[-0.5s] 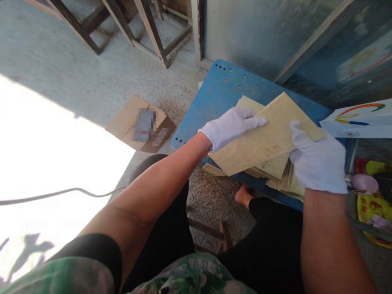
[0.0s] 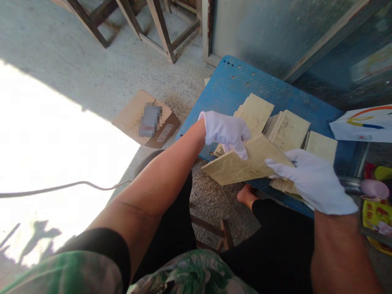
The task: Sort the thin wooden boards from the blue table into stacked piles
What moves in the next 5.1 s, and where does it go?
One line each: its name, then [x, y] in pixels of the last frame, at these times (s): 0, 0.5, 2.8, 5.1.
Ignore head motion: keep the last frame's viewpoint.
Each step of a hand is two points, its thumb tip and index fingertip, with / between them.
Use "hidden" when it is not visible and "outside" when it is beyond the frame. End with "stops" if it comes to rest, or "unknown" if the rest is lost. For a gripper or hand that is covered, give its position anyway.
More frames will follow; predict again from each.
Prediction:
thin pale wooden board: [248, 162] [218, 172] [222, 170] hidden
left hand: [241, 155]/[253, 154] [248, 143]/[249, 143] [214, 167]/[216, 162] [239, 147]/[233, 137]
right hand: [266, 160]/[272, 164] [225, 177]/[229, 176] [227, 167]/[231, 169] unknown

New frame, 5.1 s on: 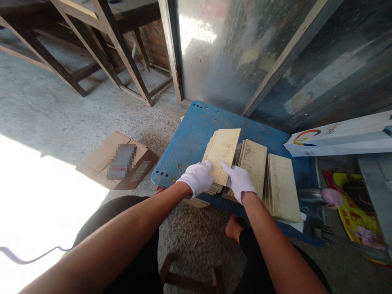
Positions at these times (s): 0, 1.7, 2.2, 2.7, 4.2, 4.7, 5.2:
thin pale wooden board: [224, 155] [207, 196] [191, 204] [192, 204] [197, 205] hidden hidden
left hand: [213, 178]/[208, 169] [212, 186]/[218, 180] [209, 181]/[209, 180] [210, 182]/[210, 177] unknown

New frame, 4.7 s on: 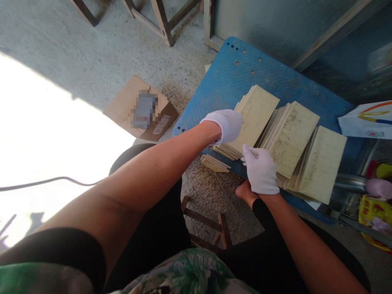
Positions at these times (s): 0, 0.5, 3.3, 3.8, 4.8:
thin pale wooden board: [254, 119] [254, 121] [219, 175] [217, 166] hidden
right hand: [243, 149]/[245, 151] [250, 142]/[245, 145] [259, 137]/[253, 141] [277, 129]/[265, 140] [294, 128]/[279, 139]

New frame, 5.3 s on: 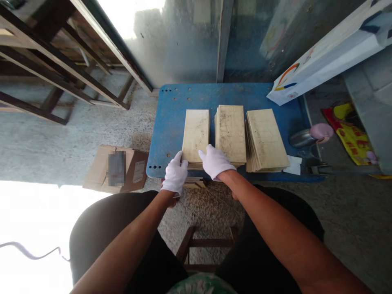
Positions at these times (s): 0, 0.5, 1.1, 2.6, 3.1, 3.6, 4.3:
thin pale wooden board: [196, 136] [196, 136] [195, 138] [174, 149] [161, 172] [193, 192] [192, 187]
right hand: [200, 152]/[207, 150] [198, 149]/[207, 150] [196, 147]/[204, 155] [181, 164]/[180, 164] [185, 196]/[189, 190] [192, 162]/[198, 166] [192, 160]/[199, 163]

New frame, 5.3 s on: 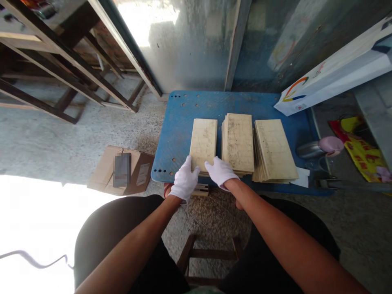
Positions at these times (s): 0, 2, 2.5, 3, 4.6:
thin pale wooden board: [203, 145] [200, 156] [178, 172] [188, 208] hidden
right hand: [206, 162]/[213, 163] [208, 146]/[206, 150] [187, 174]/[186, 174] [188, 174]/[190, 169] [207, 154]/[211, 164]

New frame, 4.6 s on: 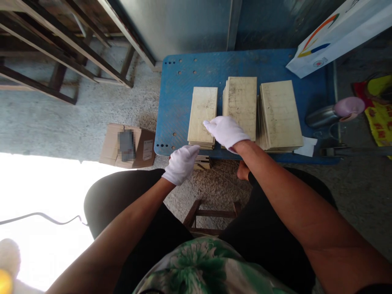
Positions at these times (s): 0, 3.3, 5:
thin pale wooden board: [203, 114] [208, 142] [202, 174]
left hand: [196, 150]/[198, 145] [202, 150]/[204, 145] [168, 172]/[171, 165]
right hand: [203, 122]/[208, 133] [219, 100]/[217, 115] [206, 177]/[208, 170]

